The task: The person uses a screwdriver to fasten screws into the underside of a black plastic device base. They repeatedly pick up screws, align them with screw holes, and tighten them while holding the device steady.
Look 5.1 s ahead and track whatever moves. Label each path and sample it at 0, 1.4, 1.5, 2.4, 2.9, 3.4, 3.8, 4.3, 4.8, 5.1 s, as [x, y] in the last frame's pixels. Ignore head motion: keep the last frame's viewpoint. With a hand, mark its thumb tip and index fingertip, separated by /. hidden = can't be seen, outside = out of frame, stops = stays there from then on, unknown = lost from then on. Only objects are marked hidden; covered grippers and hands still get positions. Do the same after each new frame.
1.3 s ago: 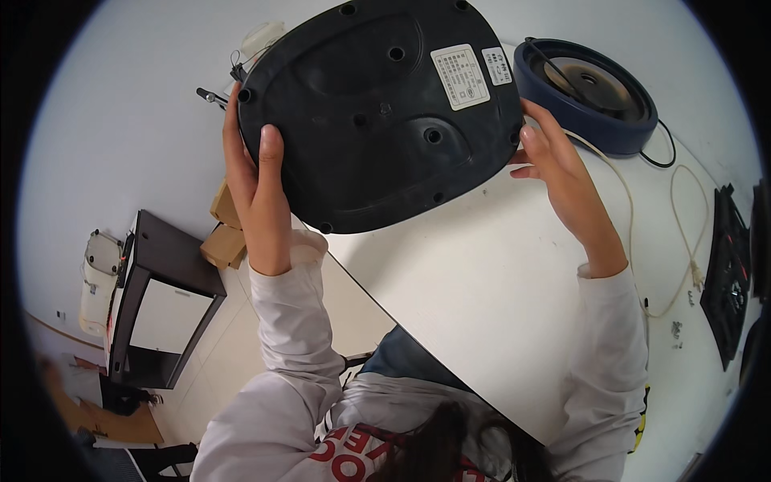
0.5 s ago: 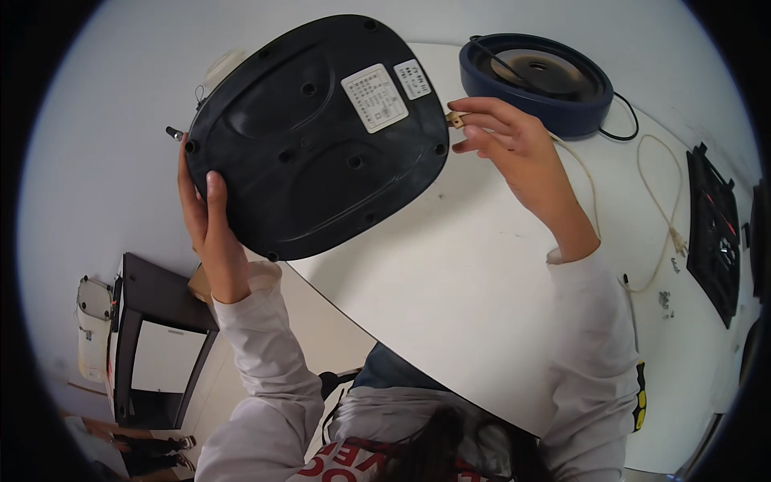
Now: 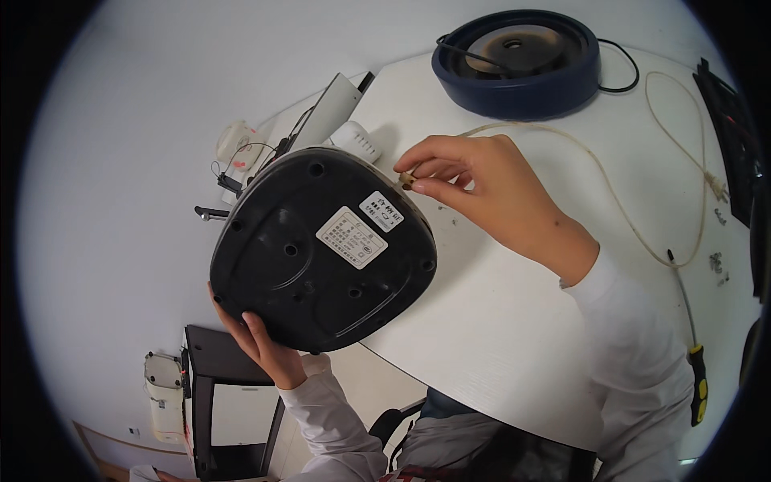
device with black plastic base: [320, 249] [336, 257] [336, 258] [333, 258] [364, 260] [372, 256] [375, 255] [368, 254] [375, 256] [364, 267]
small silver screw: hidden hidden hidden [724, 275] [724, 275] [724, 275] [724, 275] [724, 274] [671, 317] [604, 352]
left hand: [240, 312]/[218, 285] [255, 323]/[226, 301] [256, 323]/[227, 301] [265, 321]/[244, 307] [293, 315]/[281, 301] [296, 313]/[280, 298] [300, 311]/[282, 301] [296, 311]/[279, 299] [309, 319]/[278, 317] [334, 314]/[312, 298]
right hand: [422, 184]/[410, 170] [432, 197]/[424, 187] [425, 206]/[420, 189] [415, 234]/[420, 185] [444, 238]/[442, 194] [682, 229]/[675, 175] [729, 286]/[732, 265] [723, 281]/[723, 271] [747, 264]/[747, 258] unknown

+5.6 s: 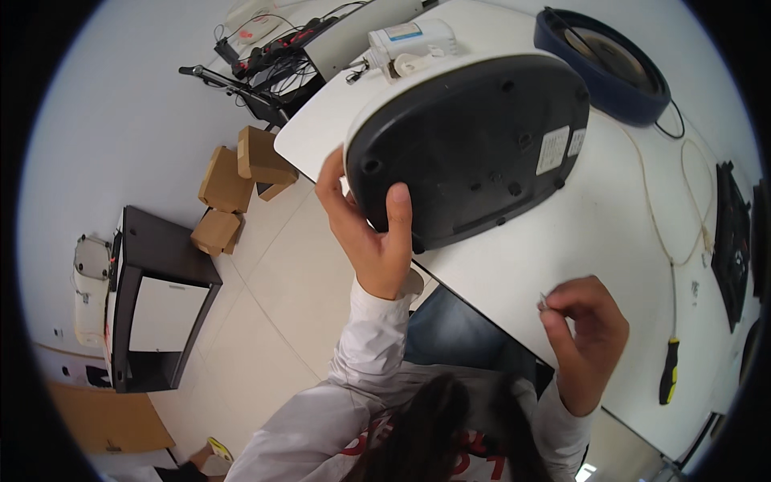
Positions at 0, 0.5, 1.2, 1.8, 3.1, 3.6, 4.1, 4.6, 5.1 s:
device with black plastic base: [467, 151] [459, 132] [478, 116] [484, 115] [482, 122] [480, 137] stops
black and yellow screwdriver: [673, 341] [673, 341] [673, 341] [673, 341] [670, 342] [621, 284] [580, 243] [577, 250] [577, 253]
small silver screw: [543, 301] [542, 314] [546, 307] [497, 204] [399, 145] [434, 165] [435, 165] stops
left hand: [402, 179]/[338, 148] [385, 134]/[315, 94] [386, 124]/[367, 67] [415, 135]/[413, 109] [388, 150]/[391, 139] [419, 167]/[422, 158] [424, 170]/[426, 159] stops
right hand: [540, 314]/[550, 302] [536, 318]/[541, 305] [540, 309]/[544, 296] [499, 211]/[501, 192] [666, 362]/[679, 350] [625, 311]/[645, 282] [593, 273]/[610, 239] [590, 278]/[606, 245] [591, 280]/[605, 249]

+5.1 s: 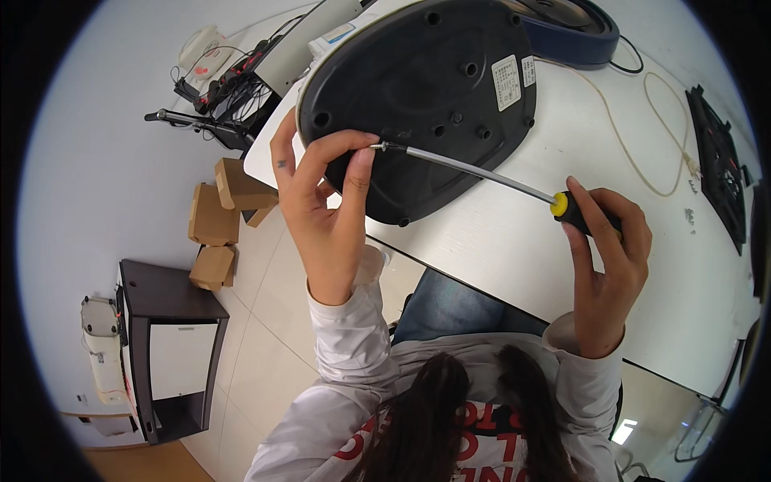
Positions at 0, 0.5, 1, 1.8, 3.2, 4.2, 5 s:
device with black plastic base: [416, 108] [415, 109] [415, 112] [419, 99] [436, 96] [449, 104] [449, 104]
black and yellow screwdriver: [548, 200] [543, 200] [546, 202] [547, 240] [549, 229] [558, 219] [552, 220]
small silver screw: [378, 146] [378, 147] [373, 146] [346, 108] hidden hidden hidden
left hand: [370, 153]/[369, 142] [369, 154]/[369, 144] [365, 157]/[363, 137] [373, 135]/[278, 95] [399, 138]/[327, 97] [410, 148]/[338, 105] [412, 152]/[343, 106]
right hand: [569, 224]/[574, 187] [562, 226]/[567, 186] [565, 225]/[571, 184] [556, 286]/[589, 244] [575, 292]/[602, 242] [630, 331]/[664, 259] [620, 385]/[713, 321]

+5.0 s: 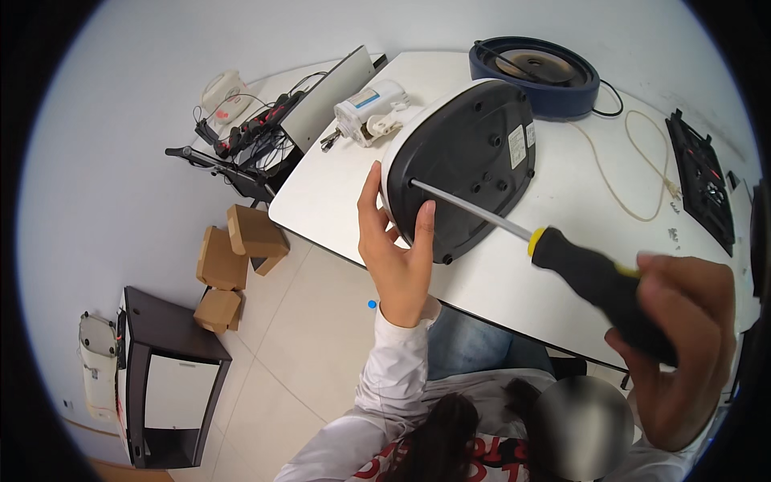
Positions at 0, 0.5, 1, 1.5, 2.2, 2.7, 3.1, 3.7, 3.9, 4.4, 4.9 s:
device with black plastic base: [460, 166] [458, 169] [460, 170] [455, 168] [445, 164] [454, 168] [449, 171] stops
black and yellow screwdriver: [537, 242] [535, 240] [538, 234] [514, 227] [499, 221] [518, 231] [504, 256] stops
left hand: [432, 205]/[378, 166] [427, 204]/[376, 167] [424, 195]/[374, 161] [400, 182]/[365, 157] [381, 175]/[348, 151] [402, 184]/[365, 155] [398, 186]/[362, 157] [403, 187]/[365, 160] stops
right hand: [607, 352]/[658, 276] [617, 334]/[629, 281] [605, 345]/[638, 256] [587, 342]/[626, 264] [549, 330]/[610, 240] [587, 340]/[646, 235] [586, 361]/[609, 289] [571, 378]/[625, 266] [565, 384]/[612, 271] [552, 373]/[615, 293] [553, 354]/[597, 305]

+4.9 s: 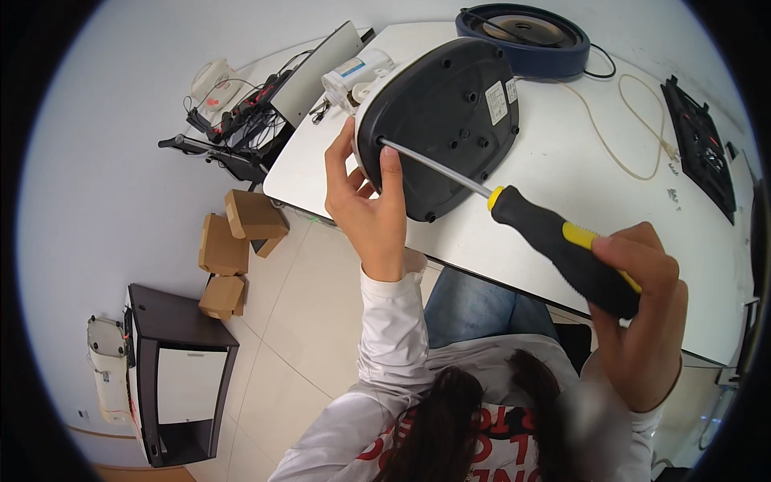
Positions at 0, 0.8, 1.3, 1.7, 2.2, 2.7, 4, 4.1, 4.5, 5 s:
black and yellow screwdriver: [498, 200] [494, 205] [477, 207] [471, 207] [470, 229] [491, 217] [466, 237] [459, 242] [464, 245] [467, 239]
right hand: [558, 304]/[600, 246] [555, 303]/[591, 241] [543, 325]/[574, 243] [528, 306]/[574, 232] [524, 327]/[550, 249] [538, 305]/[584, 231] [533, 310]/[541, 268] [523, 308]/[547, 265] [496, 327]/[564, 275] [486, 337]/[572, 284]

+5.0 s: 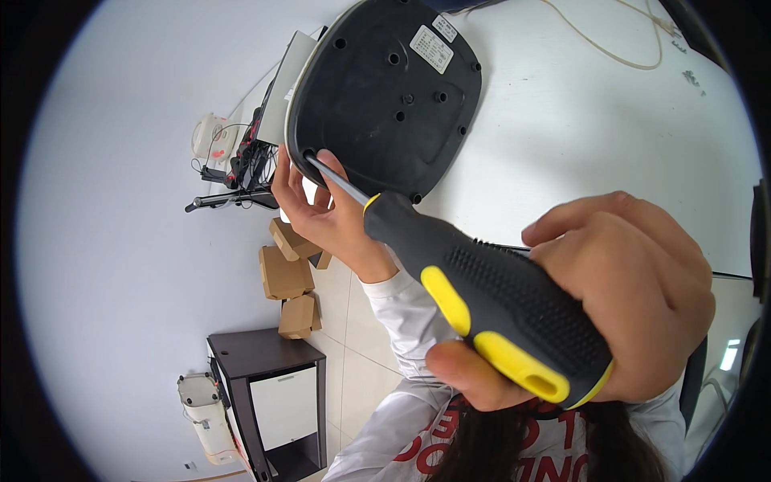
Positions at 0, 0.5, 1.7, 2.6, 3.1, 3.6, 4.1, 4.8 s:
black and yellow screwdriver: [410, 236] [551, 197] [689, 181] [699, 163] [699, 163] [699, 163] [653, 168] [649, 177]
small silver screw: hidden hidden [703, 95] [705, 92] [631, 190] [594, 177] [562, 165] [567, 172]
left hand: [323, 151]/[284, 146] [324, 151]/[287, 149] [317, 170]/[272, 173] [428, 260]/[369, 247] [623, 212]/[622, 184] [589, 196]/[577, 174] [558, 174]/[551, 162] [561, 183]/[557, 164]
right hand: [437, 354]/[541, 271] [606, 313]/[674, 215] [720, 229]/[728, 194] [714, 104]/[712, 97] [646, 207]/[644, 184] [642, 174]/[637, 140] [658, 181]/[646, 153] [648, 194]/[632, 162]

